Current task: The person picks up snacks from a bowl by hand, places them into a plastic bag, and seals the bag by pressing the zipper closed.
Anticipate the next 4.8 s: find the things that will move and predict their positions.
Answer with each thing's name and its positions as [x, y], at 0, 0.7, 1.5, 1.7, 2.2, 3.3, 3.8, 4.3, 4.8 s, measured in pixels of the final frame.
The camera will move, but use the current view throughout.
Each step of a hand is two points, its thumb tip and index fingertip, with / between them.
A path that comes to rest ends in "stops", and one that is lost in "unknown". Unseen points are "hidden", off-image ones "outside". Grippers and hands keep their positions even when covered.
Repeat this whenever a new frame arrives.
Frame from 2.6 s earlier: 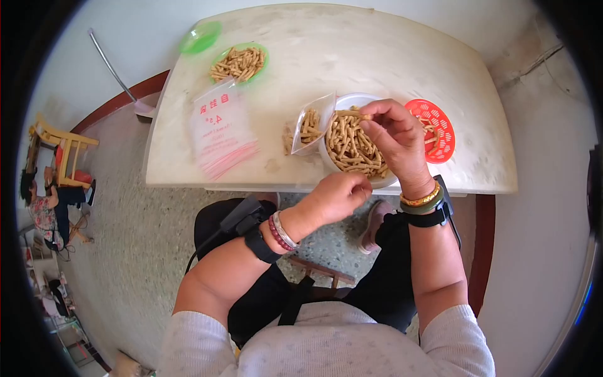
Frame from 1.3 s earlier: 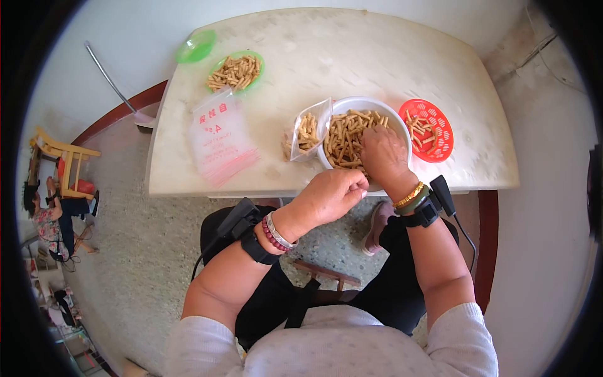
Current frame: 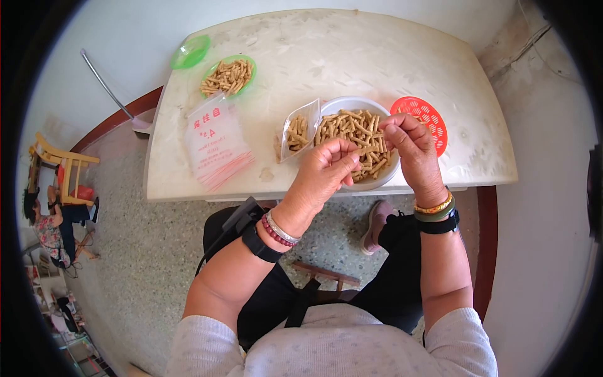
tan snack stick: [376, 135] [374, 142] [362, 141] [365, 148] [362, 139] hidden hidden hidden hidden
left hand: [358, 152]/[359, 153] [364, 159]/[369, 159] [358, 141]/[358, 133] [357, 143]/[359, 137] [345, 139]/[349, 136] [352, 192]/[355, 189] [355, 211]/[356, 207] [354, 202]/[354, 197] [344, 163]/[347, 159]
right hand: [388, 128]/[380, 126] [382, 134]/[379, 130] [369, 151]/[369, 141] [365, 156]/[367, 145] [369, 146]/[370, 132] [318, 120]/[317, 112] [373, 139]/[372, 135] [363, 148]/[368, 143] [363, 143]/[370, 137]

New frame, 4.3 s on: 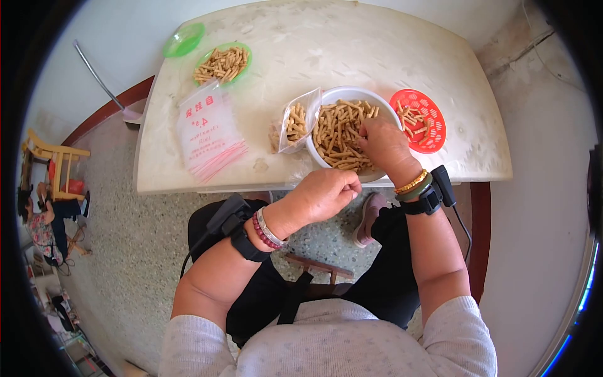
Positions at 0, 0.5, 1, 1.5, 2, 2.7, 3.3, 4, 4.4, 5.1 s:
tan snack stick: hidden [354, 127] [350, 139] [351, 133] [351, 142] [356, 137] [354, 133] hidden hidden hidden
left hand: [353, 195]/[353, 190] [345, 155]/[347, 151] [341, 135]/[341, 134] [343, 140]/[340, 129] [349, 149]/[349, 130] [334, 129]/[347, 137] [338, 137]/[346, 141] [350, 165]/[356, 170] [350, 163]/[356, 166] [338, 133]/[341, 136]
right hand: [362, 140]/[366, 134] [364, 134]/[371, 128] [359, 143]/[365, 135] [374, 124]/[365, 134] [365, 136]/[367, 140] [368, 137]/[366, 130] [366, 133]/[364, 124] [371, 97]/[370, 92] [362, 120]/[363, 118] [349, 141]/[353, 134]

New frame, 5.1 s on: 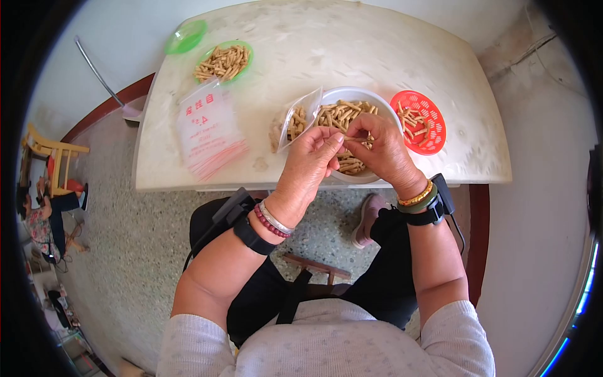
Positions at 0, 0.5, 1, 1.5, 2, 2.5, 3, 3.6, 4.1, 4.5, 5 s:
tan snack stick: [354, 139] [346, 133] [358, 138] [353, 138] [299, 113] hidden hidden hidden hidden hidden hidden
left hand: [338, 133]/[342, 136] [329, 129]/[332, 126] [343, 137]/[348, 133] [343, 140]/[345, 137] [335, 149]/[341, 148] [347, 163]/[355, 159] [345, 161]/[352, 158] [339, 139]/[342, 130] [344, 137]/[345, 129] stops
right hand: [349, 141]/[353, 134] [360, 146]/[363, 129] [368, 140]/[370, 132] [363, 136]/[361, 130] [315, 111]/[312, 99] [384, 111]/[384, 111] [368, 129]/[372, 129] [361, 141]/[359, 136] [365, 140]/[365, 134] stops

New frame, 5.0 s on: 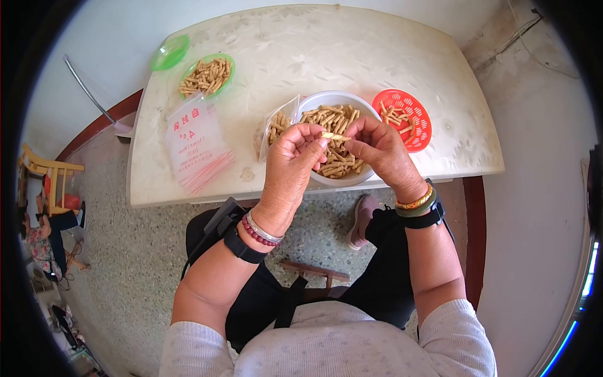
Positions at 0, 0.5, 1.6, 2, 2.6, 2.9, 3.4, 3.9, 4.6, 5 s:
tan snack stick: hidden hidden hidden [326, 138] [343, 119] [334, 140] [336, 140] [301, 124] hidden hidden
left hand: [325, 140]/[325, 131] [328, 139]/[330, 129] [352, 207]/[354, 205] [346, 196]/[349, 195] [321, 138]/[328, 141] [318, 133]/[326, 139] [323, 141]/[323, 137] [338, 170]/[341, 170] [347, 206]/[352, 207] [321, 147]/[330, 154]
right hand: [345, 144]/[346, 139] [353, 142]/[350, 143] [336, 137]/[337, 128] [327, 143]/[333, 134] [349, 129]/[349, 124] [339, 145]/[341, 136] [350, 139]/[355, 143] [313, 127]/[312, 117] [331, 141]/[334, 135] [345, 134]/[348, 128]

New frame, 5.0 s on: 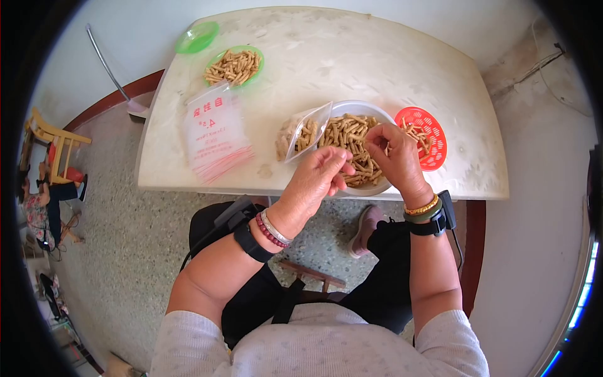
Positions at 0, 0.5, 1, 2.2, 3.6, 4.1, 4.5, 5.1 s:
tan snack stick: hidden [362, 146] [349, 127] hidden hidden hidden hidden hidden
tan snack stick: hidden hidden hidden [362, 139] [310, 134] hidden hidden hidden
left hand: [347, 154]/[353, 163] [346, 146]/[349, 147] [352, 177]/[356, 181] [354, 169]/[359, 182] [351, 190]/[351, 197] [361, 203]/[363, 208] [363, 206]/[365, 211] [358, 182]/[360, 187]
right hand: [370, 145]/[373, 140] [373, 152]/[377, 138] [358, 130]/[362, 123] [372, 146]/[374, 140] [328, 132]/[329, 125] [390, 125]/[390, 118] [370, 136]/[361, 128] [370, 133]/[368, 126]

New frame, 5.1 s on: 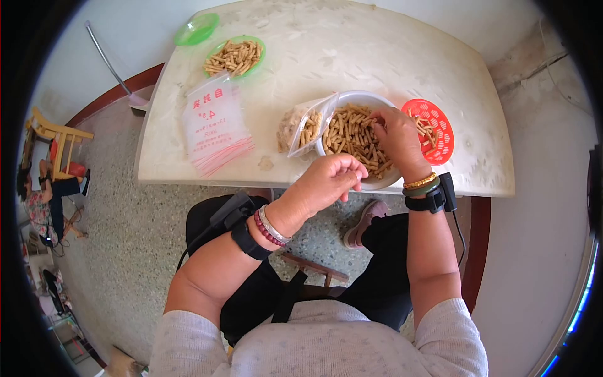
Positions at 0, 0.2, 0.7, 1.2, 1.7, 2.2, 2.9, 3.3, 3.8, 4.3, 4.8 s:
tan snack stick: hidden [377, 121] [373, 133] [374, 137] [370, 140] [373, 143] [379, 142] [367, 123] hidden hidden hidden
tan snack stick: hidden [376, 127] [371, 140] [374, 143] [370, 146] [373, 164] [371, 163] [365, 164] [354, 152] [363, 147] [372, 139]
left hand: [363, 177]/[365, 182] [354, 155]/[358, 157] [364, 140]/[362, 134] [363, 141]/[365, 137] [358, 144]/[361, 137] [361, 142]/[365, 139] [364, 148]/[371, 144] [358, 150]/[363, 154] [345, 145]/[350, 145] [352, 140]/[360, 140] [357, 146]/[359, 142]
right hand: [377, 125]/[375, 118] [386, 126]/[382, 117] [382, 135]/[376, 127] [385, 131]/[383, 126] [439, 124]/[443, 119] [385, 151]/[385, 139] [388, 142]/[387, 129] [381, 121]/[385, 117] [383, 103]/[379, 101] [371, 146]/[369, 138] [383, 142]/[377, 130]

